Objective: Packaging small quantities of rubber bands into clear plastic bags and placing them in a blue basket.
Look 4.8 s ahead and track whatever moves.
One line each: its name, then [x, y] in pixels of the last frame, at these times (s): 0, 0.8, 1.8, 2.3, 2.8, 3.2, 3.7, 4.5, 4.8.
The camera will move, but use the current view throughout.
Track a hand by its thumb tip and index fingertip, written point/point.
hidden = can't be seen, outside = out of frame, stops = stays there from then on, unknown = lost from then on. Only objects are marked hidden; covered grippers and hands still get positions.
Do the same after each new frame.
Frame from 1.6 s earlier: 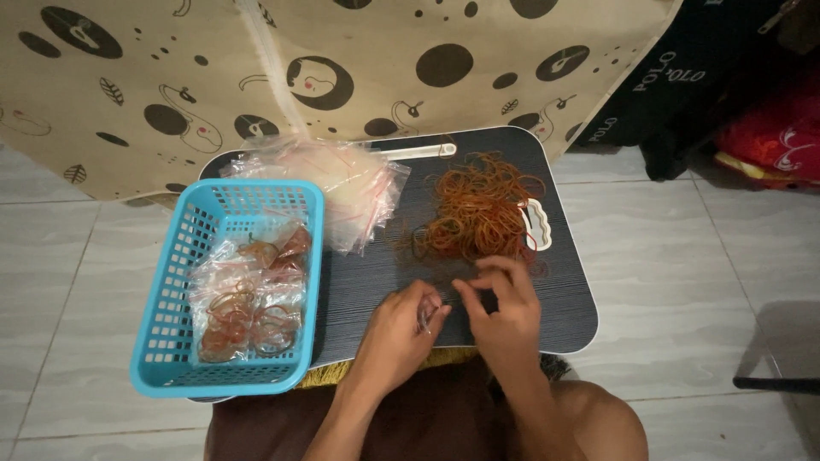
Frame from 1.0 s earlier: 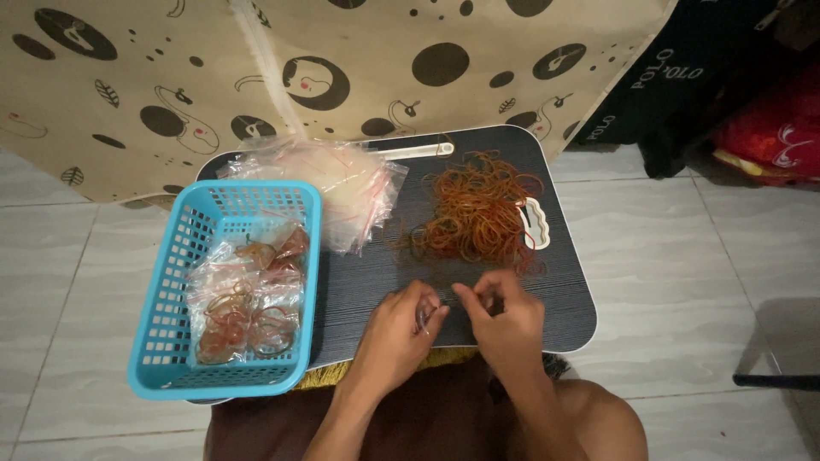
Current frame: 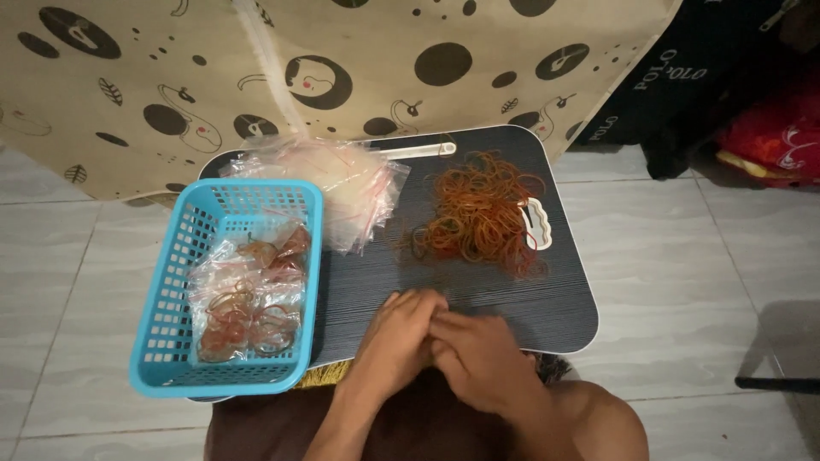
small bunch of rubber bands: hidden hidden hidden hidden [516, 263] [509, 275] [517, 290] hidden hidden
left hand: [431, 345]/[443, 316] [434, 334]/[441, 316] [440, 338]/[449, 316] [446, 307]/[432, 310] [446, 308]/[430, 313] [446, 307]/[430, 313] [447, 308]/[433, 309] [425, 329]/[433, 317] [439, 344]/[445, 329]
right hand: [438, 347]/[436, 351] [420, 345]/[426, 336] [417, 344]/[421, 329] [478, 298]/[486, 277] [489, 290]/[500, 259] [502, 277]/[498, 267] [501, 273]/[516, 285] [427, 331]/[422, 318] [404, 354]/[428, 345]

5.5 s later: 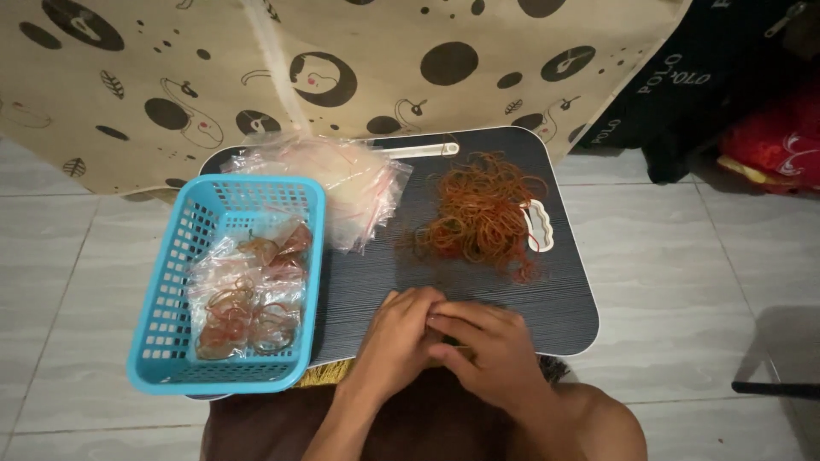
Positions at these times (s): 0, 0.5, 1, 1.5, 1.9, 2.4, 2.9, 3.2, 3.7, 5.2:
small bunch of rubber bands: hidden hidden hidden hidden hidden [500, 270] [505, 277] [511, 283] [443, 322] hidden
left hand: [444, 350]/[441, 315] [440, 334]/[448, 322] [437, 339]/[441, 319] [431, 334]/[437, 322] [442, 326]/[434, 318] [448, 310]/[436, 313] [450, 309]/[438, 313] [449, 311]/[437, 314] [431, 325]/[437, 318] [438, 324]/[442, 322]
right hand: [428, 347]/[430, 321] [411, 348]/[431, 343] [422, 334]/[431, 333] [423, 333]/[438, 341] [447, 321]/[439, 310] [484, 291]/[487, 269] [502, 280]/[495, 271] [514, 277]/[502, 270] [434, 325]/[433, 327] [445, 321]/[436, 318]

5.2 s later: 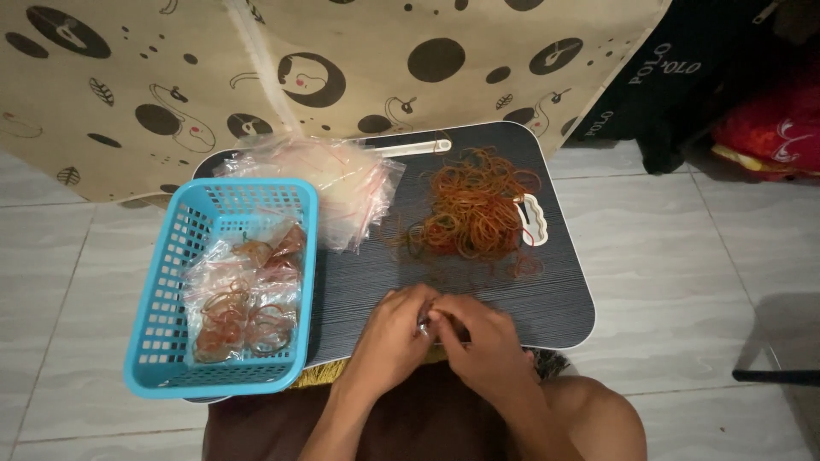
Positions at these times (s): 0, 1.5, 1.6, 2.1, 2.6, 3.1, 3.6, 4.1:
left hand: [433, 321]/[437, 318] [425, 334]/[439, 315] [425, 339]/[439, 316] [426, 330]/[438, 320] [432, 346]/[441, 329] [428, 338]/[440, 313] [431, 342]/[442, 310] [443, 338]/[446, 326]
right hand: [439, 317]/[430, 314] [421, 341]/[428, 340] [428, 337]/[427, 339] [434, 321]/[430, 315] [407, 357]/[425, 344] [416, 340]/[425, 325] [421, 342]/[422, 324] [410, 345]/[430, 345]

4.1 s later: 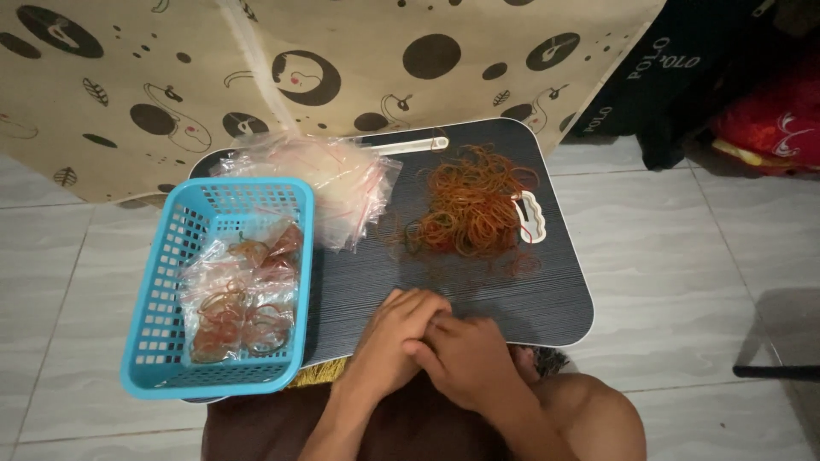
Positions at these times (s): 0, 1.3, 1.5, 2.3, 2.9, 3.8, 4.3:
small clear zip bag: hidden [444, 290] [445, 292] [418, 298] [410, 300] [414, 301] [420, 308]
small bunch of rubber bands: hidden hidden hidden hidden [450, 276] [479, 293] [476, 307]
left hand: [440, 336]/[443, 324] [444, 313]/[440, 295] [436, 301]/[432, 291] [434, 301]/[422, 260] [435, 298]/[419, 289] [435, 299]/[423, 299] [439, 305]/[427, 302]
right hand: [407, 344]/[428, 343] [470, 287]/[468, 276] [471, 284]/[473, 268] [441, 311]/[436, 291] [444, 289]/[450, 286] [454, 283]/[456, 274] [450, 295]/[467, 311]

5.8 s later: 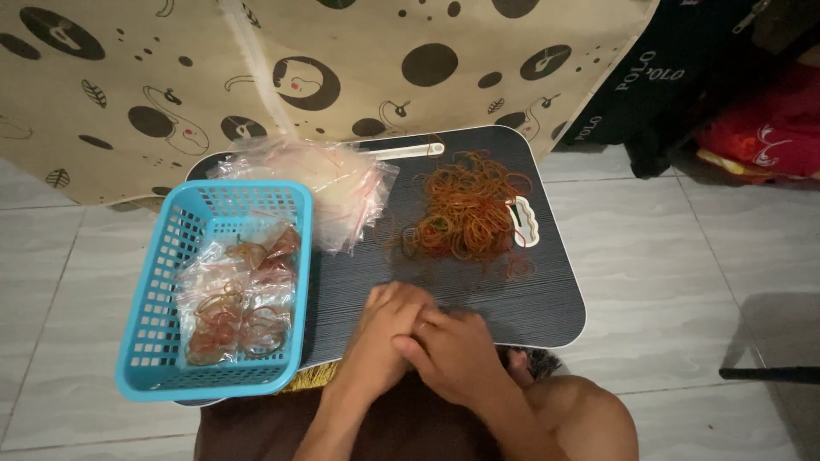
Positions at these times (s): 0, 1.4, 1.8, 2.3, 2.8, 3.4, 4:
small clear zip bag: hidden [453, 283] [457, 292] [437, 311] [432, 313] stops
left hand: [431, 324]/[432, 323] [436, 306]/[437, 283] [441, 305]/[446, 287] [430, 298]/[431, 291] [424, 295]/[424, 294] [429, 298]/[431, 295] [421, 293]/[419, 291]
right hand: [395, 340]/[412, 339] [478, 268]/[475, 272] [463, 272]/[461, 271] [435, 293]/[437, 285] [434, 298]/[436, 297] [438, 298]/[441, 295] [442, 292]/[439, 296]

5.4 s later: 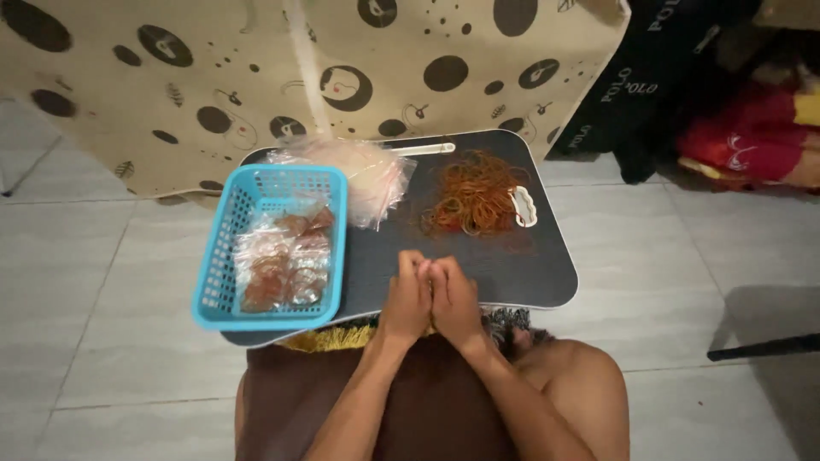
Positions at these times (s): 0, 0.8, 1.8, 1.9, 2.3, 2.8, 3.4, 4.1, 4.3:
small clear zip bag: [429, 273] [423, 310] [435, 316] [437, 314] [454, 301] [461, 279] [302, 250] [287, 246] [287, 246]
brown leather cushion: [404, 407] [404, 407] [404, 407] [404, 407] [402, 421] [429, 429] [422, 391] stops
left hand: [426, 263]/[426, 264] [417, 317]/[428, 328] [439, 340]/[438, 343] [438, 355]/[434, 351] [377, 402]/[354, 368] [410, 350]/[388, 341] [389, 349]/[394, 327] [402, 313]/[406, 307] [402, 314]/[403, 311]
right hand: [434, 264]/[428, 273] [424, 325]/[428, 326] [445, 333]/[450, 334] [448, 331]/[453, 331] [465, 317]/[470, 319] [471, 289]/[479, 293] [292, 248]/[297, 250] [382, 188]/[385, 186] [358, 161]/[364, 151]

